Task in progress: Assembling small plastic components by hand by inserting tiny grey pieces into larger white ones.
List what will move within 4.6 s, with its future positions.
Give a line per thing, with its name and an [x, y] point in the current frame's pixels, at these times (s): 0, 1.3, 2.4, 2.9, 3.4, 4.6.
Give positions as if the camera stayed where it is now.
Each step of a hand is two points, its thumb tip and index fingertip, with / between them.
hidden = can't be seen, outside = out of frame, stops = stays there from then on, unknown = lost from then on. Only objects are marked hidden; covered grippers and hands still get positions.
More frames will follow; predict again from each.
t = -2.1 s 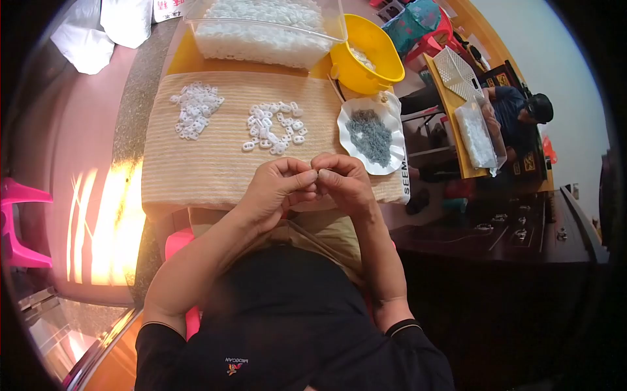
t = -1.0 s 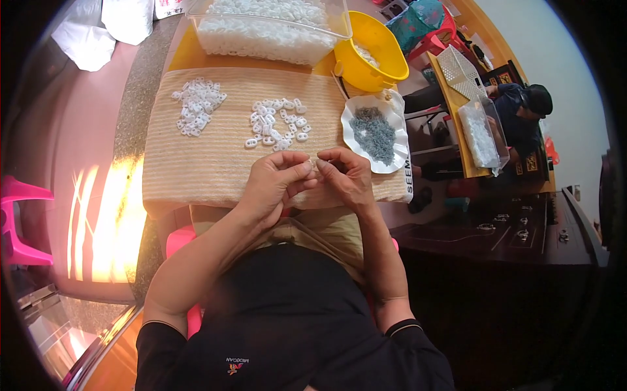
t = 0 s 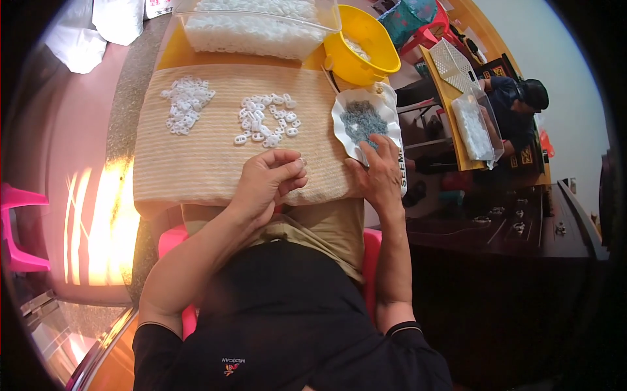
tiny grey insert: hidden hidden hidden hidden [328, 171] [315, 175]
right hand: [355, 161]/[365, 143] [353, 161]/[359, 147] [363, 162]/[363, 156] [365, 169]/[363, 158] [334, 173]/[339, 159] [319, 181]/[317, 174]

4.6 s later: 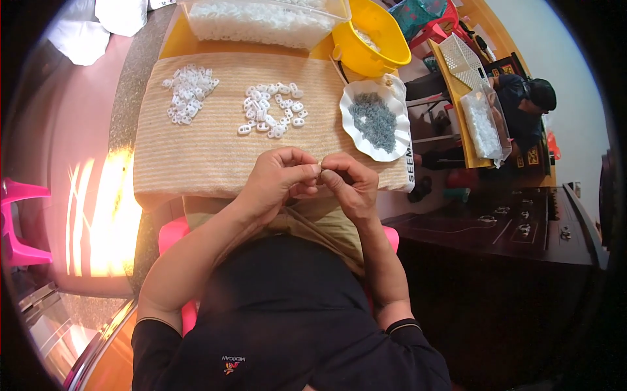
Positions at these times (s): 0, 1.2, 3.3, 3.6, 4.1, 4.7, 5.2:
right hand: [325, 174]/[324, 167] [324, 172]/[319, 168] [319, 170]/[316, 170] [320, 169]/[315, 171] [324, 166]/[326, 164] [328, 166]/[322, 180] [321, 168]/[318, 169]

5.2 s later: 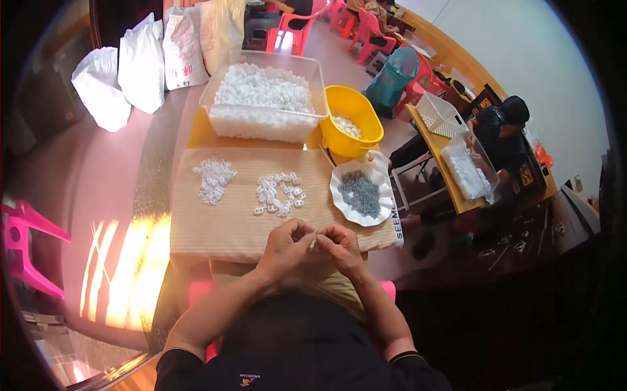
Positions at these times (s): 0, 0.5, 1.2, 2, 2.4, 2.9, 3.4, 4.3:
left hand: [312, 235]/[311, 233] [309, 231]/[308, 230] [304, 224]/[303, 223] [313, 233]/[313, 233] stops
right hand: [319, 236]/[317, 238] [319, 236]/[318, 234] [327, 219]/[326, 215] [321, 239]/[317, 234] stops

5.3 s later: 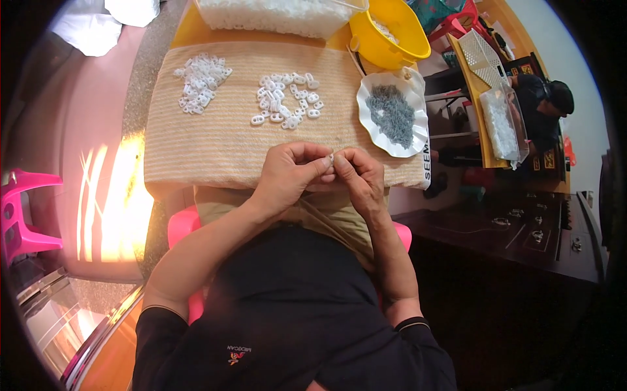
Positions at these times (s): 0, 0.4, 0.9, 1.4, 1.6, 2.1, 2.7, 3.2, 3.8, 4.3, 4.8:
white plastic base piece: [330, 159] [327, 149] [310, 127] [306, 123] [308, 125] [315, 130] [318, 135] [317, 135] [319, 140] [320, 145] [320, 145]
white oval plastic cover: [313, 113] [313, 113] [315, 119] [316, 124] [314, 133] [321, 141] [326, 144] [330, 141] stops
tiny grey insert: [332, 156] [329, 146] [315, 126] hidden hidden hidden hidden hidden hidden hidden hidden
left hand: [328, 159]/[331, 155] [324, 151]/[326, 145] [305, 129]/[306, 123] [299, 125]/[301, 119] [299, 125]/[301, 120] [305, 130]/[307, 123] [308, 135]/[311, 128] [308, 135]/[311, 128] [312, 139]/[313, 134] [315, 143]/[316, 139] [315, 144]/[317, 140]
right hand: [339, 158]/[332, 162] [349, 148]/[342, 142] [323, 120]/[320, 112] [317, 129]/[318, 117] [318, 139]/[311, 127] [323, 150]/[317, 132] [332, 150]/[326, 133] [332, 144]/[327, 136] [335, 146]/[330, 130] stops

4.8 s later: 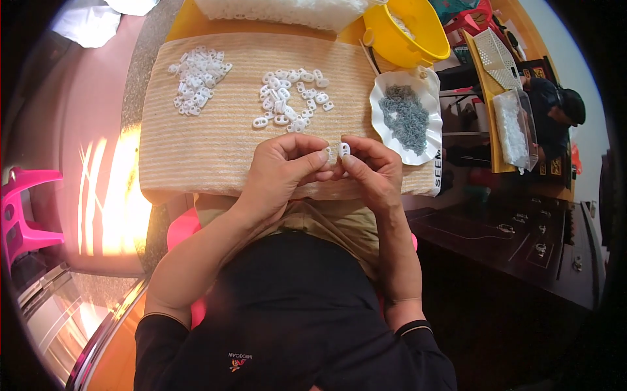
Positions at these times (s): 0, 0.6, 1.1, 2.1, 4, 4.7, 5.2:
white plastic base piece: [329, 153] [329, 155] [329, 157] [330, 160] [336, 163] [338, 168] [364, 152]
white oval plastic cover: [344, 150] [341, 152] [337, 156] [335, 159] [341, 164] [342, 168] [366, 150]
left hand: [323, 152]/[326, 147] [325, 153]/[327, 149] [329, 157]/[330, 152] [325, 158]/[329, 153] [329, 161]/[330, 161] [334, 167]/[333, 171] [331, 155]/[332, 159]
right hand: [347, 159]/[342, 139] [345, 162]/[340, 141] [339, 165]/[335, 146] [340, 167]/[333, 149] [342, 174]/[340, 151] [338, 181]/[338, 160] [363, 155]/[362, 144]

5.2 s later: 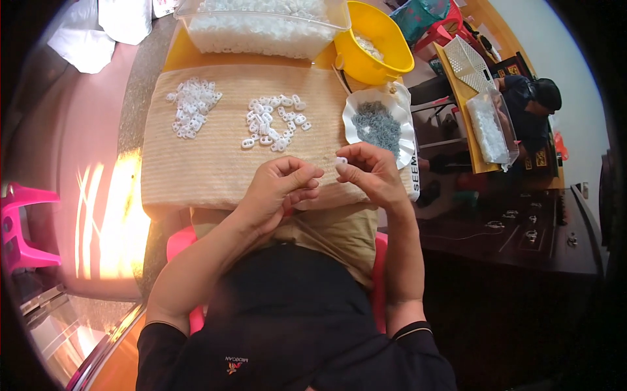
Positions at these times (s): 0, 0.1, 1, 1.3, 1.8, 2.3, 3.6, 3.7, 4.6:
white plastic base piece: [307, 126] [307, 126] [307, 126] [304, 126] [301, 150] [301, 158] [306, 162] stops
left hand: [310, 167]/[312, 171] [310, 168]/[312, 172] [308, 167]/[309, 171] [310, 166]/[310, 171] [295, 153]/[305, 151] [301, 161]/[306, 158] stops
right hand: [339, 166]/[338, 157] [351, 154]/[349, 148] [321, 136]/[322, 124] [310, 131]/[314, 126] [312, 146]/[315, 144] [315, 171]/[312, 159] [346, 163]/[346, 149] [343, 164]/[342, 150] [336, 163]/[332, 154]

